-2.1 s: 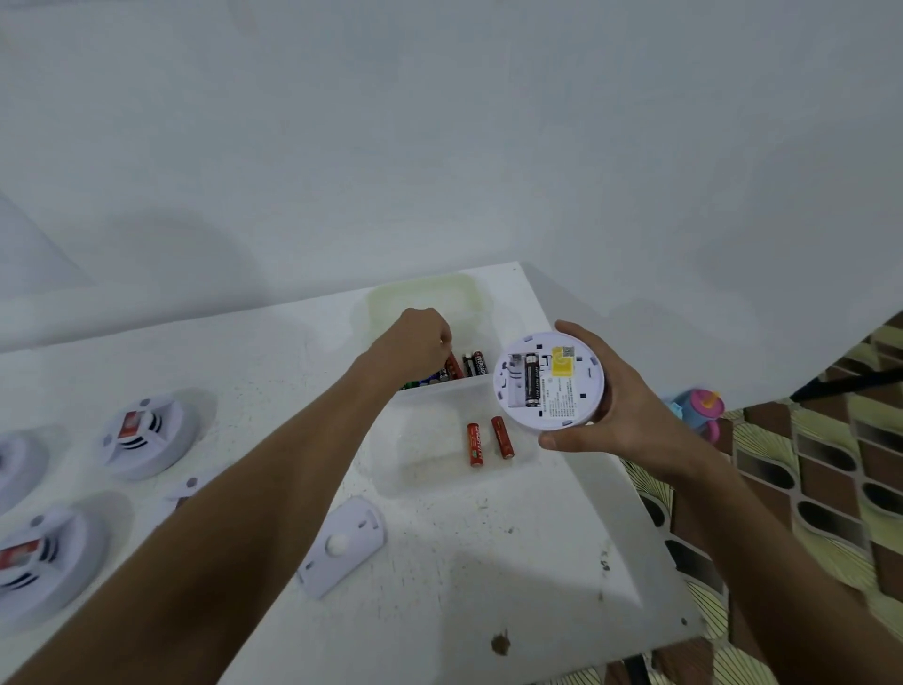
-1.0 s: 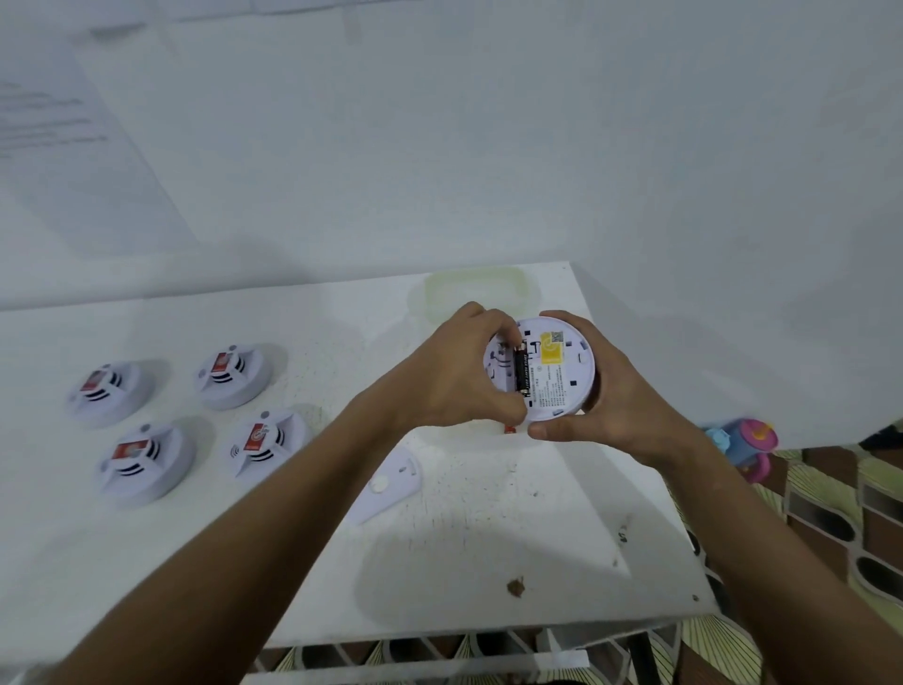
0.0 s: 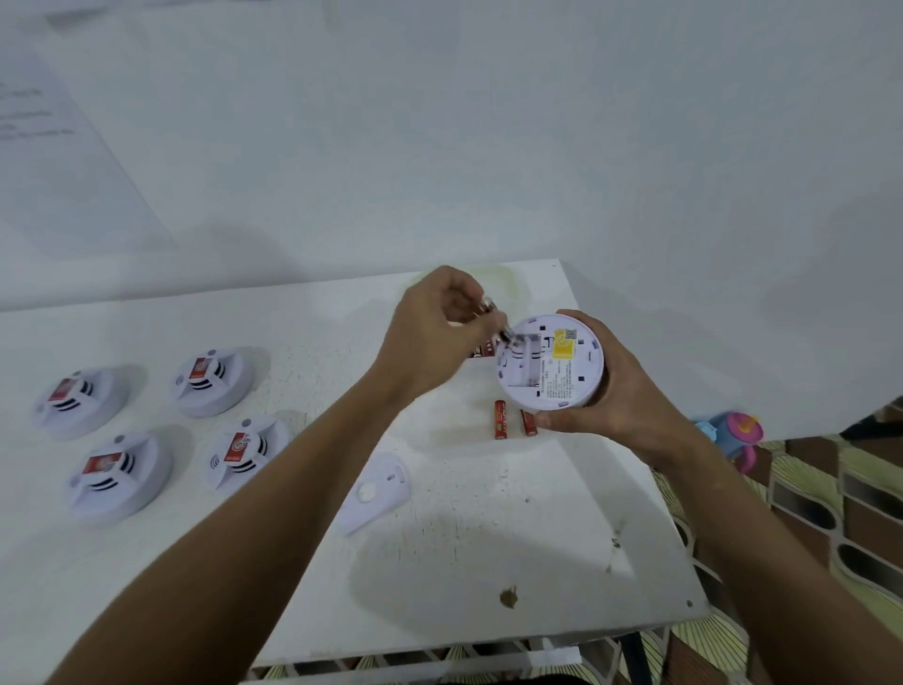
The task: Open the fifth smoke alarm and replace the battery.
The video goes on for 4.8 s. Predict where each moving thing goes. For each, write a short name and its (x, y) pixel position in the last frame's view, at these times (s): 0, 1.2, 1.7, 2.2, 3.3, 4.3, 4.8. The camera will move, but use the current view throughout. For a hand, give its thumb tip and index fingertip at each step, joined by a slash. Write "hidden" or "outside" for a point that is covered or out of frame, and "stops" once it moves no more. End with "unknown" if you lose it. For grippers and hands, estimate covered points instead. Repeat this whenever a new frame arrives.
white round smoke alarm: (550, 363) (584, 385) (606, 418) (586, 405) (552, 399) (627, 429) (586, 410)
red AA battery: (499, 418) (499, 418) (499, 417) (546, 383) (518, 394) (593, 423) (551, 406)
red AA battery: (529, 421) (529, 421) (529, 421) (529, 421) hidden (528, 417) (527, 362)
left hand: (502, 321)/(481, 305) (499, 368)/(489, 358) (513, 418)/(503, 400) (546, 379)/(550, 364) (525, 427)/(507, 336) (540, 413)/(527, 403) (543, 363)/(546, 340)
right hand: (541, 426)/(548, 325) (576, 444)/(585, 351) (597, 482)/(605, 377) (572, 474)/(583, 370) (543, 462)/(544, 355) (618, 493)/(626, 391) (574, 475)/(582, 370)

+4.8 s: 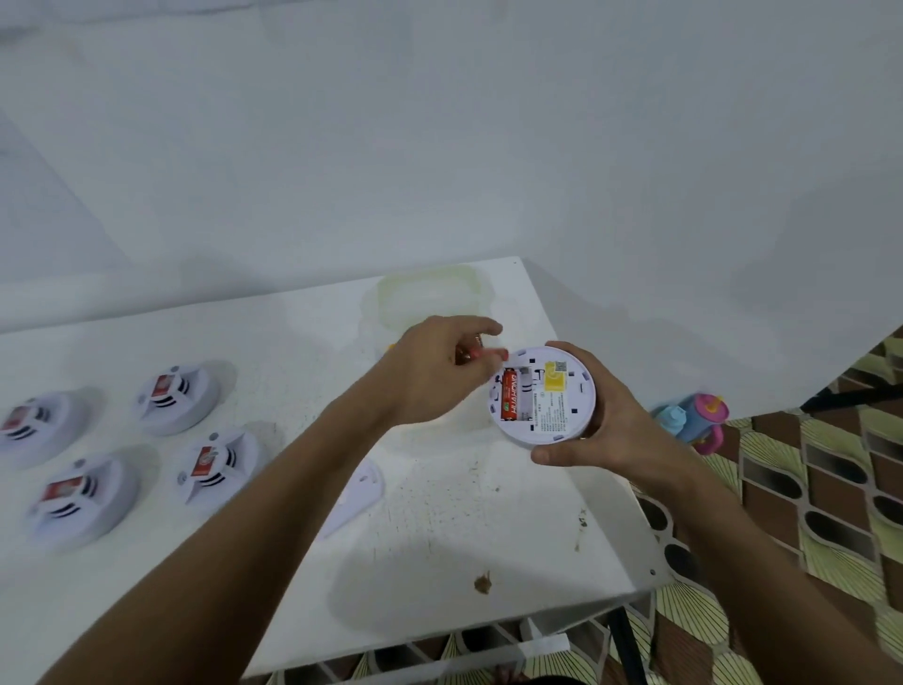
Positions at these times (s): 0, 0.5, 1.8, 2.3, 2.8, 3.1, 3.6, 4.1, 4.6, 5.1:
white round smoke alarm: (543, 395) (458, 416) (416, 410) (429, 428) (429, 428) (431, 429) (440, 423) (440, 413) stops
white plastic mounting plate: (357, 494) (357, 494) (357, 494) (347, 489) (335, 417) (431, 414) (442, 414) (442, 403) (448, 407) (448, 408)
red AA battery: (509, 394) (422, 428) (381, 421) (393, 440) (395, 441) hidden hidden hidden hidden hidden
red AA battery: (484, 353) (435, 418) (395, 417) (406, 436) (408, 436) hidden hidden hidden hidden hidden
left hand: (499, 353)/(501, 331) (445, 386)/(434, 361) (370, 475)/(340, 379) (348, 526)/(321, 486) (340, 465)/(304, 426) (427, 461)/(406, 399) (440, 458)/(419, 388) (428, 447)/(420, 378) (432, 456)/(427, 383) (419, 458)/(417, 359)
right hand: (535, 458)/(538, 358) (460, 484)/(442, 371) (426, 477)/(401, 370) (443, 497)/(415, 389) (444, 499)/(414, 388) (442, 500)/(415, 384) (450, 490)/(426, 382) (450, 475)/(427, 370) (456, 477)/(428, 373) (454, 486)/(433, 364)

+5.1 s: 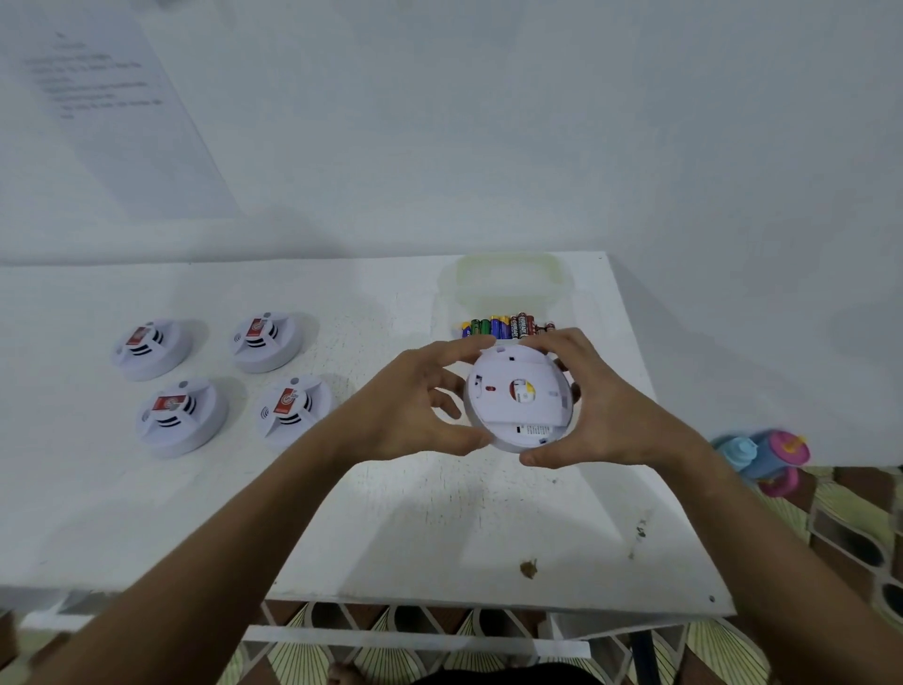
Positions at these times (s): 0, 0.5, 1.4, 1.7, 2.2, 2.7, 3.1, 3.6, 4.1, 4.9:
white round smoke alarm: (519, 395) (522, 388) (403, 388) (361, 377) (334, 374) (335, 361) (334, 360) (333, 357) (338, 353) (345, 338)
left hand: (490, 433)/(501, 337) (497, 456)/(490, 332) (383, 439)/(386, 342) (324, 417)/(341, 336) (288, 408)/(313, 328) (292, 397)/(308, 318) (288, 393)/(304, 316) (288, 390)/(309, 314) (291, 387)/(314, 310) (303, 369)/(323, 298)
right hand: (521, 467)/(515, 345) (518, 458)/(515, 340) (407, 462)/(392, 328) (349, 446)/(349, 324) (310, 435)/(325, 324) (310, 416)/(330, 316) (310, 413)/(332, 315) (305, 406)/(332, 310) (312, 403)/(339, 307) (319, 380)/(351, 296)

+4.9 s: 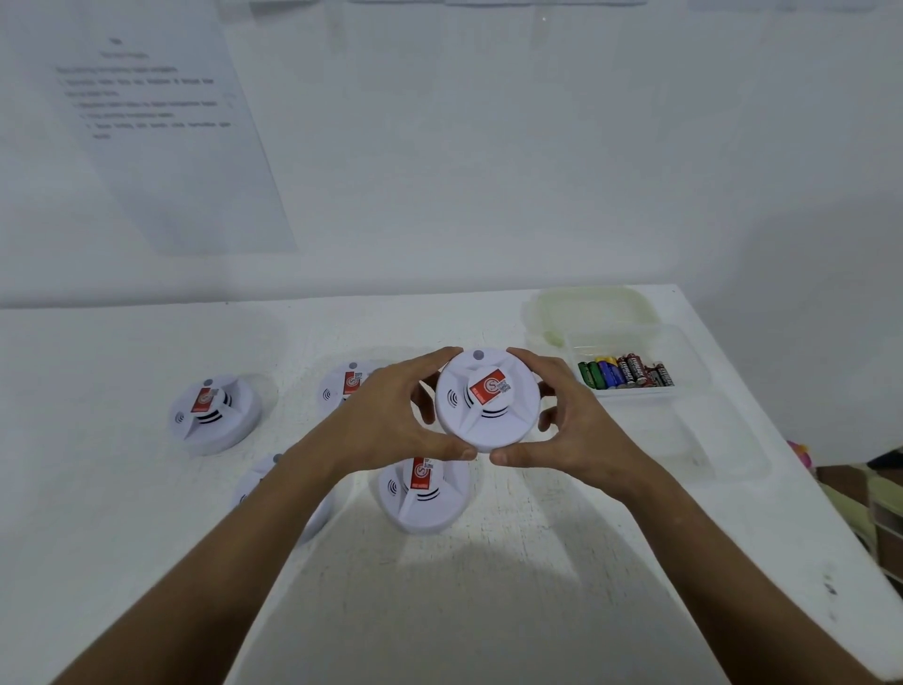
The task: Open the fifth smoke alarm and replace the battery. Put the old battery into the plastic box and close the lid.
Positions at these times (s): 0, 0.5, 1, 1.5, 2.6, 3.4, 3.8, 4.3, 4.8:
white round smoke alarm: (487, 398) (480, 377) (476, 385) (476, 388) (453, 388) stops
large clear lid with green rim: (595, 315) (595, 315) (595, 315) (595, 315) (597, 309) (688, 412) (691, 436) (699, 463) (704, 462)
left hand: (477, 444)/(476, 357) (471, 419)/(469, 340) (468, 423)/(469, 363) (455, 426)/(457, 380) (573, 313)/(527, 293) (627, 407)/(586, 368) (633, 433)/(587, 395) (650, 458)/(600, 423) (753, 504)/(634, 398)
right hand: (493, 455)/(504, 353) (487, 429)/(498, 337) (470, 433)/(481, 366) (477, 430)/(491, 378) (630, 308)/(643, 280) (736, 420)/(757, 355) (745, 446)/(755, 382) (766, 451)/(769, 385) (752, 485)/(744, 389)

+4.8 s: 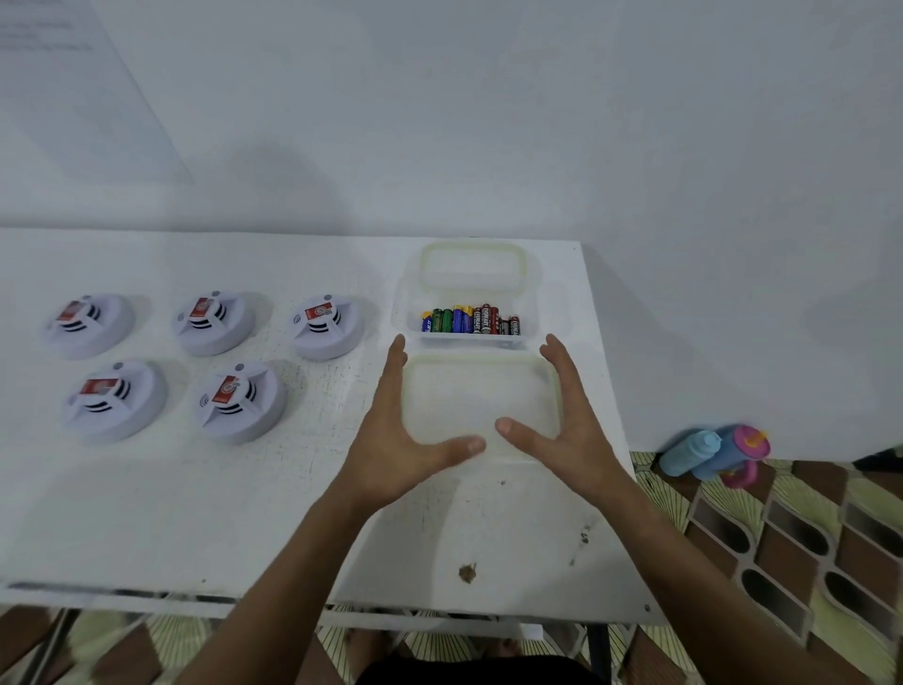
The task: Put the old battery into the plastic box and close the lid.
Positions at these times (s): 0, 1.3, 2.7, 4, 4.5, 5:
small clear lid with green rim: (473, 267) (473, 267) (473, 267) (466, 269) (473, 295) (473, 296)
left hand: (484, 441)/(408, 334) (481, 455)/(439, 319) (434, 245)/(426, 214) (423, 256)/(389, 219) (427, 287)/(394, 252) (468, 304)/(422, 242)
right hand: (496, 425)/(544, 339) (497, 468)/(534, 336) (499, 270)/(525, 216) (506, 266)/(543, 209) (538, 263)/(550, 240) (486, 307)/(525, 253)

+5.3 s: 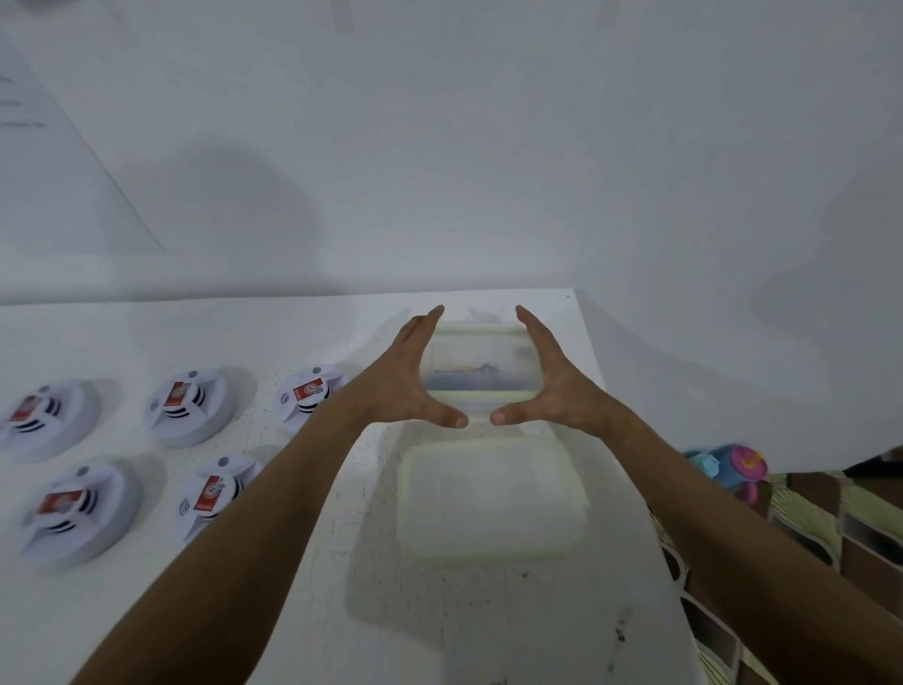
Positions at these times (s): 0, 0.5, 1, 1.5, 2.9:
large clear lid with green rim: (491, 499) (491, 499) (491, 499) (491, 499) (488, 475)
small clear lid with green rim: (481, 360) (478, 366) (480, 367) (476, 366) (473, 386)
left hand: (471, 415)/(442, 307) (463, 418)/(448, 307) (459, 416)/(451, 302) (476, 389)/(422, 289) (466, 550)/(389, 443)
right hand: (488, 416)/(515, 309) (488, 423)/(506, 308) (493, 415)/(506, 305) (488, 412)/(522, 302) (513, 542)/(580, 422)

